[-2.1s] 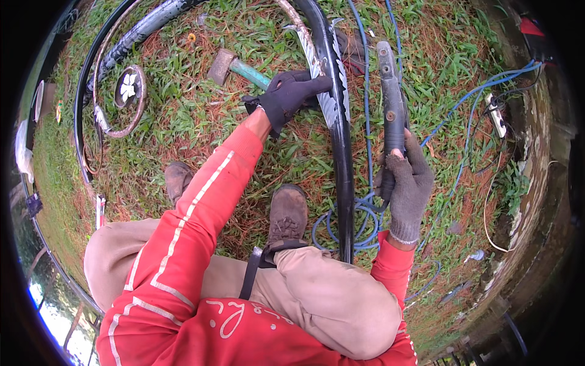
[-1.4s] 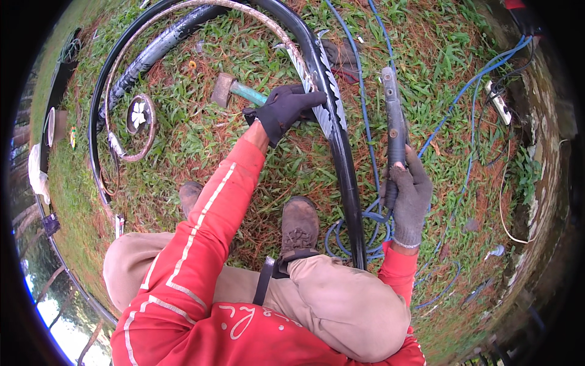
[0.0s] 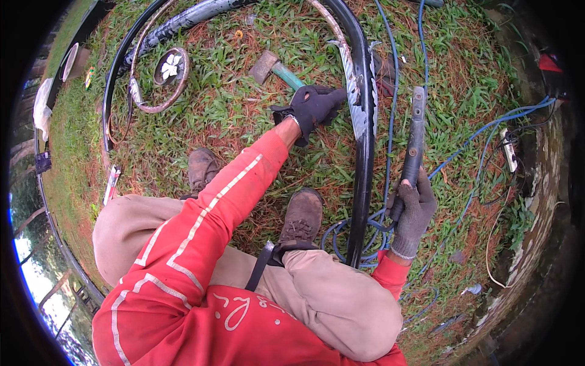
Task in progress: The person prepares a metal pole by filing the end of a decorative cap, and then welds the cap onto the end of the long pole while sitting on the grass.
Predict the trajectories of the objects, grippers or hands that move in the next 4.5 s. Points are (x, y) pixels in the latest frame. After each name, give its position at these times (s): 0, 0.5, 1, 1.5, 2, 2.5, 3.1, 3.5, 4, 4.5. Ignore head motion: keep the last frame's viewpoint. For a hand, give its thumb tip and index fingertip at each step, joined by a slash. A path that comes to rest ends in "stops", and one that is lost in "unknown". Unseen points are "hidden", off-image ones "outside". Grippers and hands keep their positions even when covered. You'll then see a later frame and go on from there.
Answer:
black welding electrode holder: (413, 151) (391, 103) (382, 97) (373, 89) (371, 89) (369, 89) (366, 89) (367, 88) (386, 89) (373, 90)
left hand: (345, 93)/(342, 103) (356, 97)/(345, 105) stops
right hand: (405, 179)/(413, 165) (399, 138)/(407, 124) (388, 130)/(399, 116) (378, 119)/(389, 103) (375, 120)/(387, 103) (375, 119)/(387, 103) (370, 122)/(381, 105) (372, 117)/(375, 112) (389, 123)/(400, 111) (377, 124)/(389, 111)

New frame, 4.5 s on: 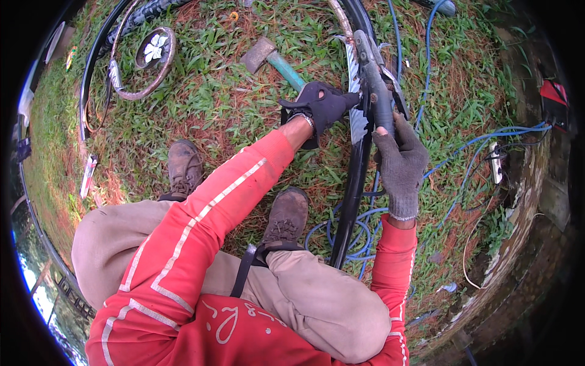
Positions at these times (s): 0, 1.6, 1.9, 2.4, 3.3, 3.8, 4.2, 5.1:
black welding electrode holder: (378, 94) (368, 89) (425, 78) (493, 156) (436, 79) (395, 53) (406, 71) (408, 90)
thin welding rod: hidden hidden hidden hidden (95, 157) (125, 69) outside (336, 3)
left hand: (358, 100)/(342, 109) (343, 91)/(340, 107) (364, 90)/(359, 102) (124, 131)/(127, 117) (108, 140)/(110, 132) (154, 70)/(163, 52) (332, 10)/outside (352, 30)/(397, 36)
right hand: (379, 131)/(391, 118) (386, 129)/(399, 100) (421, 137)/(441, 122) (472, 172)/(478, 151) (440, 107)/(458, 83) (412, 87)/(425, 66) (422, 108)/(449, 88) (423, 125)/(452, 110)

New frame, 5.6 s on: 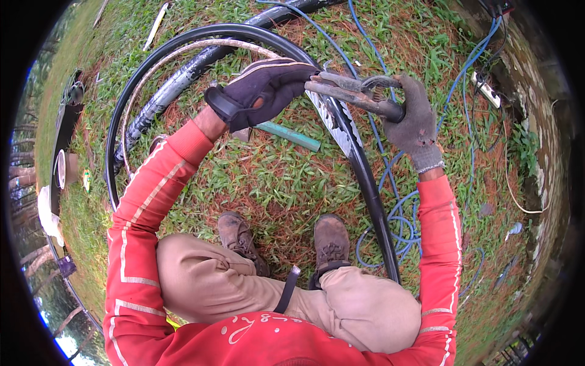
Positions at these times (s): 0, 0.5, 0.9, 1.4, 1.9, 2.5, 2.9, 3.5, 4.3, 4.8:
black welding electrode holder: (355, 95) (401, 79) (314, 59) (271, 58) (292, 34) hidden hidden hidden (515, 341) (478, 322)
hammer with green handle: (277, 132) (277, 132) (277, 132) (277, 132) (309, 191) (360, 287) outside outside outside outside
thin welding rod: (265, 75) hidden hidden hidden hidden hidden hidden hidden hidden (484, 343)
left hand: (303, 93)/(319, 76) (330, 112)/(334, 73) (330, 53)/(349, 49) (241, 28)/(273, 20) (238, 7)/(291, 0) (550, 80)/(530, 85) unknown
right hand: (385, 106)/(400, 77) (380, 104)/(409, 79) (339, 137)/(362, 84) (308, 163)/(304, 141) (289, 176)/(292, 168) (352, 321)/(357, 310) outside outside outside outside

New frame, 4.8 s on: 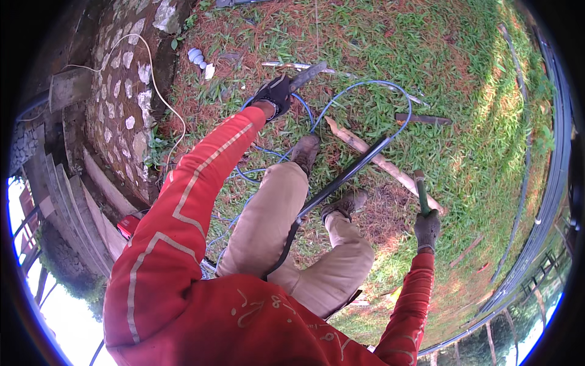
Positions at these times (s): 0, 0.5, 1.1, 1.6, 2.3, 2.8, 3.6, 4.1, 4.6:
black welding electrode holder: (292, 84) (321, 82) stops
hammer with green handle: (421, 192) (424, 145) stops
thin welding rod: (317, 29) (346, 42) (351, 43) stops
silver decorative cap: (197, 58) (197, 58) (197, 58) (195, 56) (192, 54) (195, 52) (255, 35) (306, 77) (319, 84)
left hand: (284, 97)/(282, 87) (321, 93)/(315, 81) (222, 63)/(224, 52) (213, 58)/(207, 58) (210, 59)/(202, 57) (199, 60)/(194, 55) (245, 19)/(248, 13) (301, 60)/(314, 64) (306, 65)/(325, 70)
right hand: (419, 212)/(427, 214) (420, 168)/(431, 163) (436, 168)/(441, 172) (444, 171)/(448, 176) (432, 183)/(437, 185) (428, 190)/(433, 193) (420, 190)/(426, 192) (422, 148)/(429, 140) (418, 119)/(419, 115)

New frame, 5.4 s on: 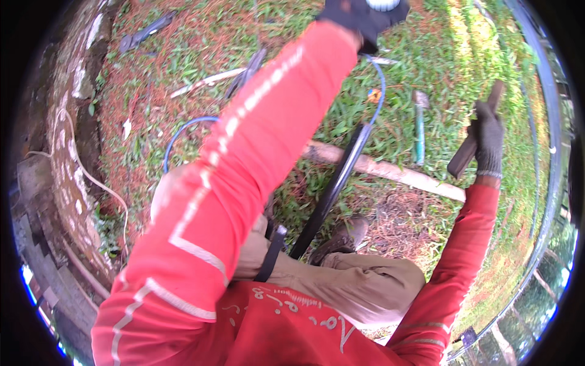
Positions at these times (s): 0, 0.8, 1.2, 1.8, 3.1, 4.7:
silver decorative cap: (383, 4) (387, 66) (405, 79) (392, 71) (409, 79) (404, 82)
dark rusty metal bar: (477, 131) (413, 123) (443, 121) (412, 141) (441, 132) (441, 133)
left hand: outside (370, 40)/(387, 47) (386, 47)/(400, 55) (369, 47)/(401, 54) (393, 50)/(406, 56) (392, 50)/(406, 58)
right hand: (479, 100)/(479, 108) (412, 143)/(446, 107) (416, 155)/(453, 121) (408, 150)/(444, 117) (429, 159)/(461, 126) (423, 161)/(455, 128)

